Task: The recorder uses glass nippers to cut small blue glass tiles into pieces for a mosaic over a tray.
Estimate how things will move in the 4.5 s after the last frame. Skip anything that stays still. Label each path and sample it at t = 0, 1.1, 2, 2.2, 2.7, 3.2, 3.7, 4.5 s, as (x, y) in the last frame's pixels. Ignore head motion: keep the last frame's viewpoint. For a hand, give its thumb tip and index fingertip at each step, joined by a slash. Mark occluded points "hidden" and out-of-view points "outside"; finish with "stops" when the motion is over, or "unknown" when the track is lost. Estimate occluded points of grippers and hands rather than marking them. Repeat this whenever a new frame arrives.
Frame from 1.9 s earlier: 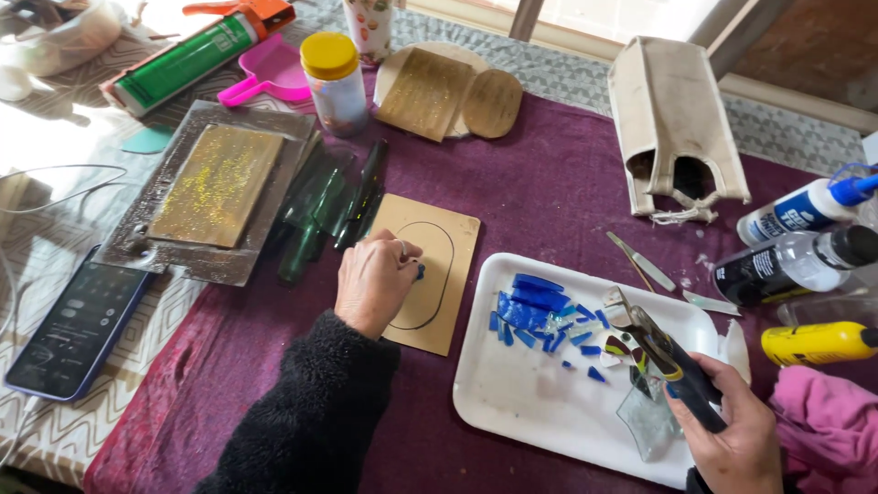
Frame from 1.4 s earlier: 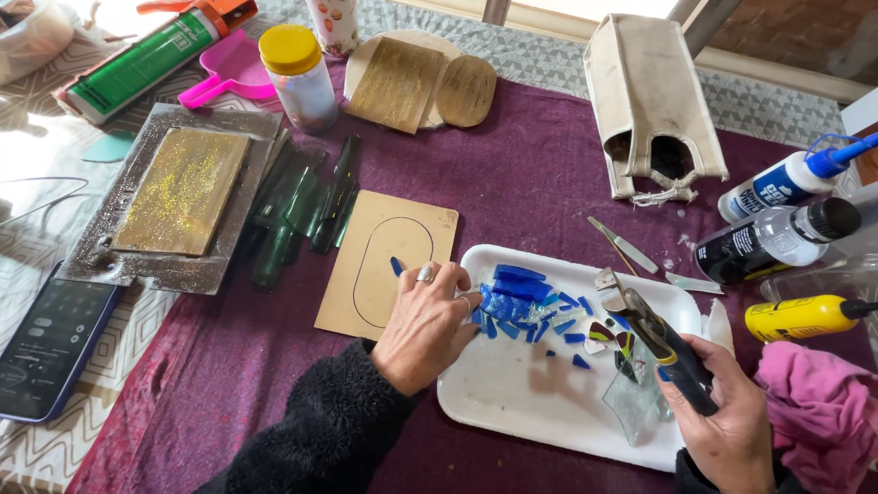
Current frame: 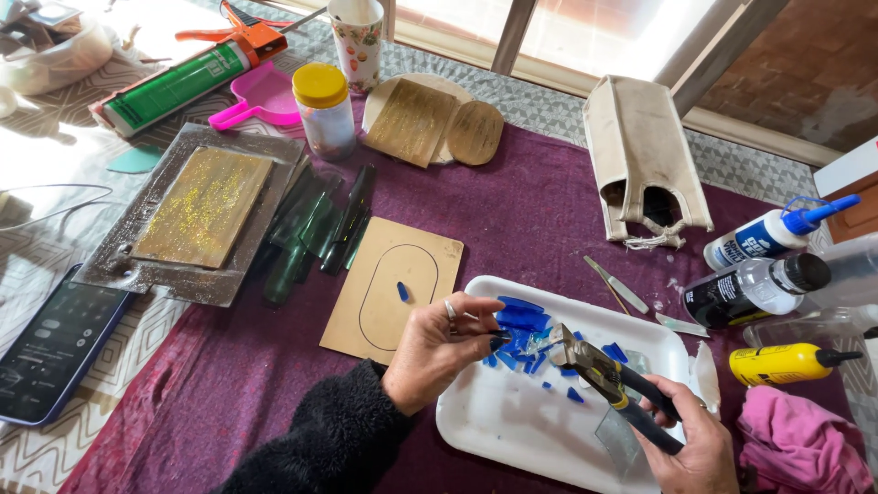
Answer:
glass nippers with black and yellow handles: (606, 377) (592, 381) (582, 386) (580, 384) (579, 384) (578, 387) stops
small blue glass piece: (499, 335) (518, 354) (515, 353) (515, 353) (519, 357) stops
left hand: (495, 346)/(501, 313) (497, 349)/(509, 343) (502, 355)/(503, 342) (501, 359)/(497, 343) (504, 362)/(495, 347) (501, 364)/(490, 350) (502, 366)/(491, 352) (498, 366)/(474, 346)
right hand: (631, 420)/(645, 380) (623, 422)/(636, 378) (615, 426)/(625, 379) (611, 424)/(622, 379) (609, 424)/(619, 379) (608, 425)/(618, 385) (614, 420)/(618, 384) (619, 422)/(621, 388)

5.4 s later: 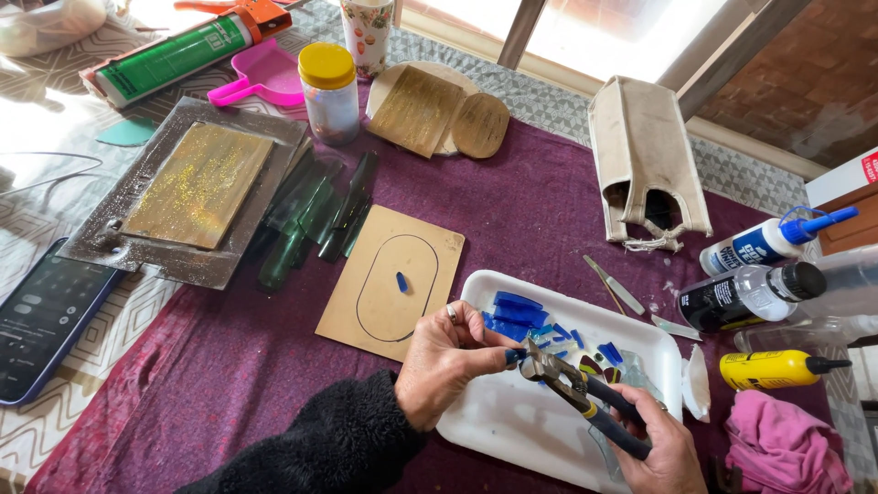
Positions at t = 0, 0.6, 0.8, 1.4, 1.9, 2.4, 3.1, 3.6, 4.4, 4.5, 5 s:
glass nippers with black and yellow handles: (575, 386) (575, 384) (575, 384) (577, 385) (575, 384) (594, 377) (595, 378) (595, 379) (579, 386) stops
small blue glass piece: (521, 354) (521, 351) (520, 354) (521, 354) (520, 352) (513, 344) (505, 340) (509, 330) (516, 346) stops
left hand: (508, 356)/(476, 335) (509, 353)/(477, 335) (509, 355)/(476, 335) (507, 355)/(475, 336) (507, 352)/(473, 330) (504, 343)/(503, 330) (497, 339)/(509, 333) (495, 328)/(494, 323) (507, 348)/(517, 337) (508, 351)/(518, 340) (508, 356)/(517, 343)
right hand: (605, 425)/(612, 385) (606, 427)/(612, 385) (607, 423)/(614, 385) (606, 423)/(612, 386) (604, 424)/(611, 384) (618, 423)/(625, 385) (622, 421)/(633, 384) (622, 421)/(632, 385) (610, 428)/(623, 385) stops

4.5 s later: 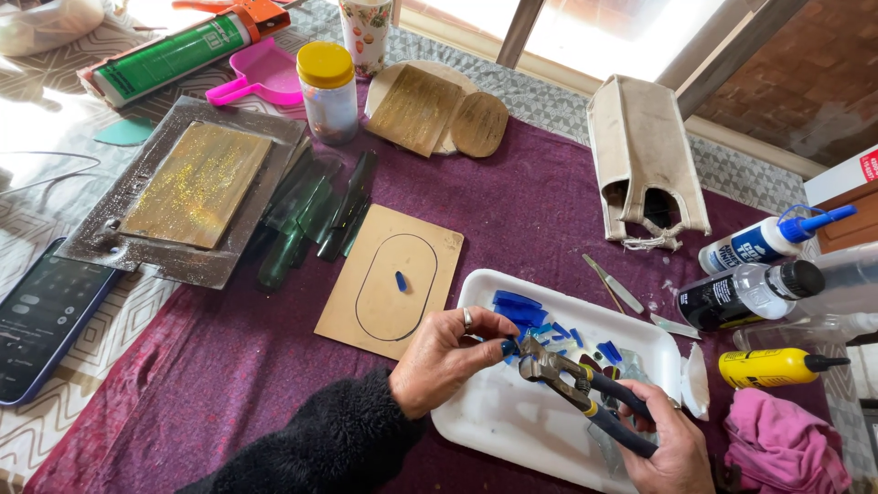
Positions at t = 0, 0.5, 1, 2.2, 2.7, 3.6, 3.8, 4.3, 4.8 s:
left hand: (506, 350)/(516, 339) (506, 355)/(515, 342) (506, 357)/(515, 345) (501, 358)/(513, 349) (501, 358)/(513, 349) (502, 353)/(510, 346) (494, 346)/(499, 337) (500, 356)/(506, 343) (501, 358)/(508, 349)

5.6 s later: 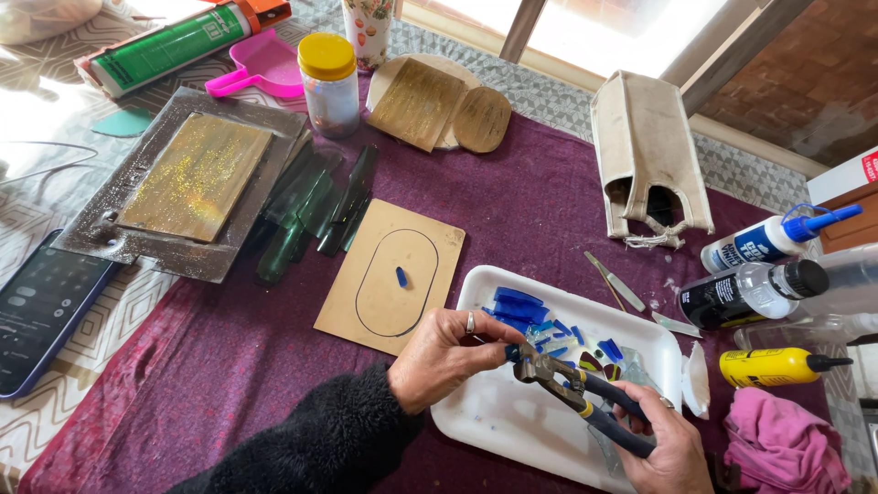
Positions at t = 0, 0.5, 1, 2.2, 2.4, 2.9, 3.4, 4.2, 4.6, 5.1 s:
left hand: (506, 352)/(521, 343) (507, 355)/(516, 349) (505, 353)/(514, 345) (503, 362)/(507, 350) (503, 357)/(506, 348) (499, 349)/(495, 336) (500, 343)/(502, 336) (508, 355)/(508, 344) stops

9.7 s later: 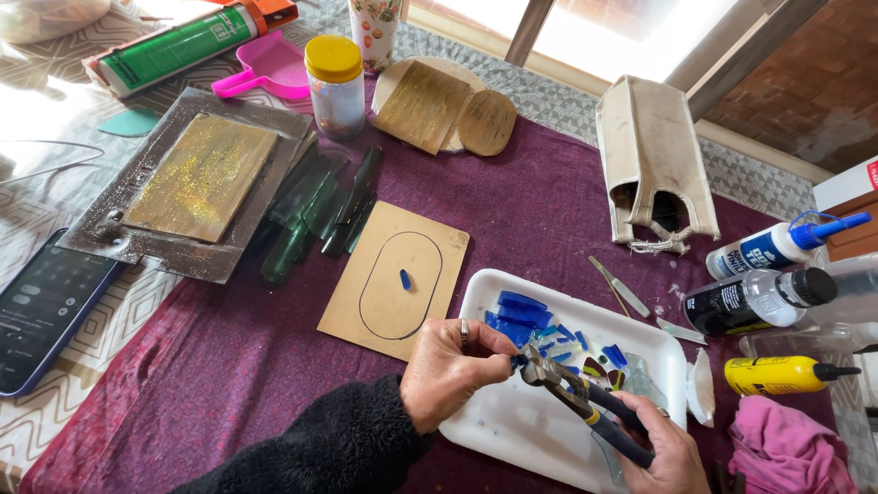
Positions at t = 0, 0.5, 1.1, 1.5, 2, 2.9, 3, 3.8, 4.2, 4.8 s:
left hand: (509, 367)/(511, 358) (508, 370)/(513, 359) (508, 361)/(512, 352) (512, 362)/(514, 353) (513, 363)/(515, 353) (509, 360)/(527, 344) (510, 359)/(528, 345) (513, 363)/(530, 356) stops

